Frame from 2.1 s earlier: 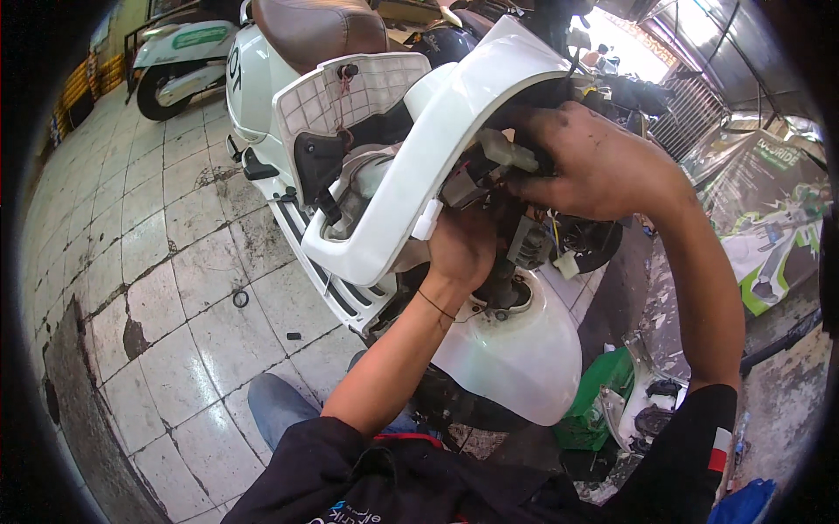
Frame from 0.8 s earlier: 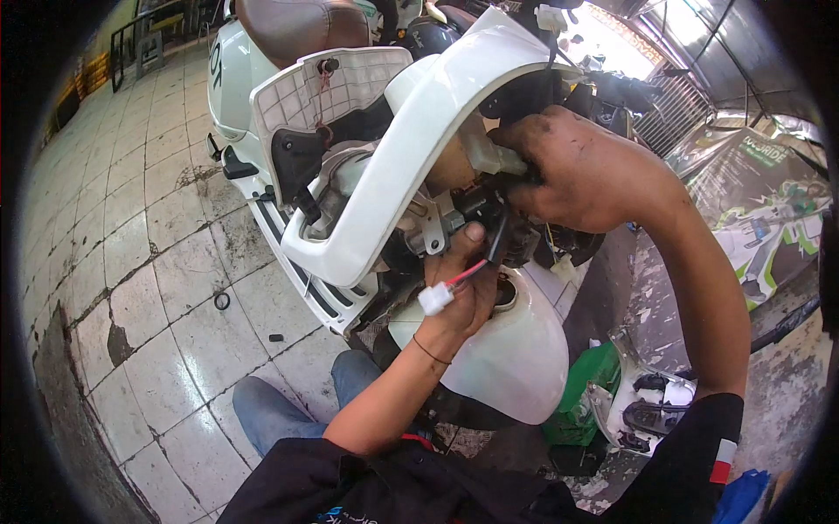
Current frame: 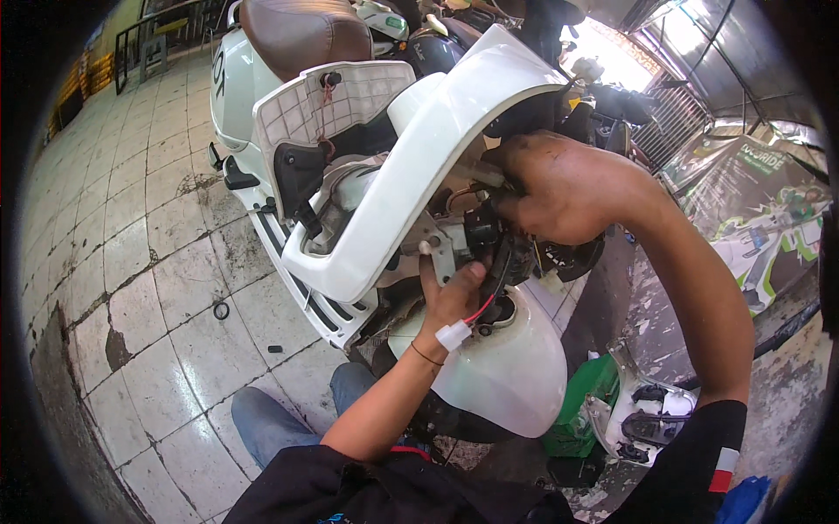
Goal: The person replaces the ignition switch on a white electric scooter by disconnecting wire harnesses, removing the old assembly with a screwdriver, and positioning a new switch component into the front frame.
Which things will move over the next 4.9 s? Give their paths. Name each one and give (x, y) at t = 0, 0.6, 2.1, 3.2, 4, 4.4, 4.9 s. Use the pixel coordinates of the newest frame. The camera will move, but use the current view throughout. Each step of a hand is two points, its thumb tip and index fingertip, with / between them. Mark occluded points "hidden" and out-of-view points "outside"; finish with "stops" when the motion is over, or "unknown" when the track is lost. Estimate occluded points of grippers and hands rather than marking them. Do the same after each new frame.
metal ignition switch assembly: (456, 241) (464, 254) (480, 246) hidden hidden (479, 192) (466, 156)
wire harness with translucent connector: (482, 172) (481, 170) hidden (493, 218) (474, 226) stops
cable with square white plug: (568, 50) (568, 50) (568, 50) (568, 50) (462, 163) (562, 137) (573, 75)
left hand: (476, 257)/(469, 231) (512, 282)/(496, 252) (457, 274)/(418, 239) (434, 194)/(441, 173) (396, 175)/(451, 158) (429, 160)/(475, 134) (445, 108)/(486, 113)
right hand: (506, 207)/(510, 181) (485, 208)/(491, 160) (489, 207)/(487, 170) (520, 253)/(518, 181) (540, 275)/(531, 224) (525, 218)/(555, 126) (567, 124)/(549, 98)

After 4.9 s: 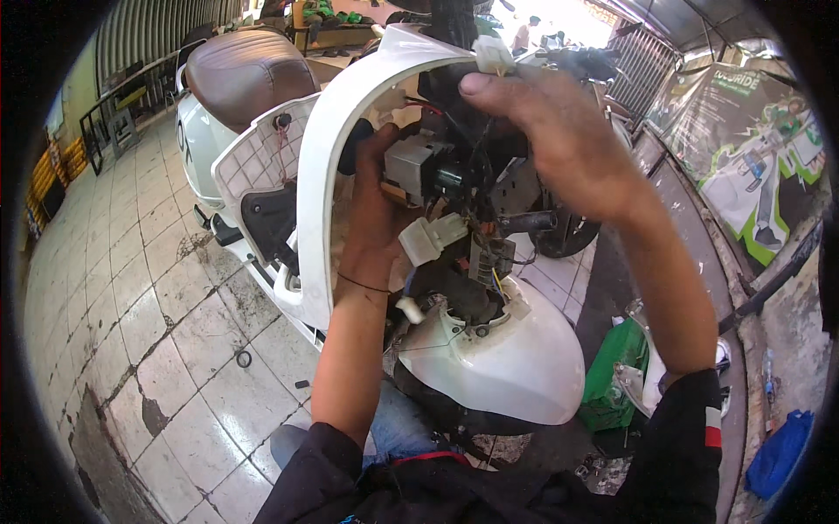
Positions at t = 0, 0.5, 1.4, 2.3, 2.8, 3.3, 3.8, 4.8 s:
metal ignition switch assembly: (417, 168) (422, 149) (435, 127) (426, 132) (436, 126) (452, 137) (458, 121) (467, 117)
cable with square white plug: (492, 55) (313, 169) stops
left hand: (382, 129)/(427, 119) (419, 149)/(395, 101) (374, 105)/(411, 100) (383, 125)/(394, 119) (385, 111)/(408, 108) (439, 140)/(423, 93) (439, 138)/(421, 105) (468, 173)/(456, 146)
right hand: (490, 111)/(469, 89) (489, 71)/(469, 33) (495, 112)/(494, 86) (500, 152)/(514, 92) (492, 125)/(490, 83) (478, 153)/(464, 98) (458, 138)/(461, 99) (471, 141)/(471, 101)

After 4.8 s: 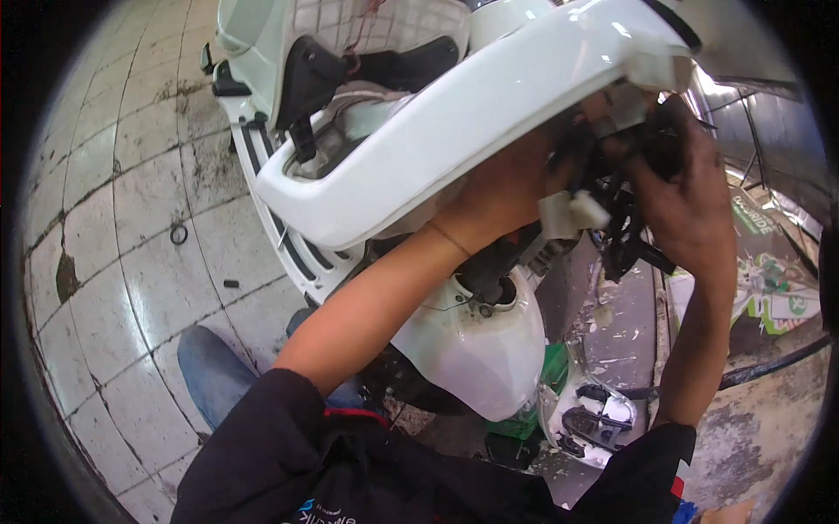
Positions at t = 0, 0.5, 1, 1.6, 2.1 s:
metal ignition switch assembly: (616, 118) (608, 122) (616, 135) (590, 131) (609, 130)
left hand: (570, 159)/(570, 128) (609, 120)/(579, 90) (616, 132)/(605, 104) (581, 153)/(582, 92) (580, 170)/(568, 108)
right hand: (626, 147)/(637, 113) (624, 154)/(645, 112) (618, 171)/(651, 132) (616, 163)/(655, 121) (616, 153)/(651, 119)

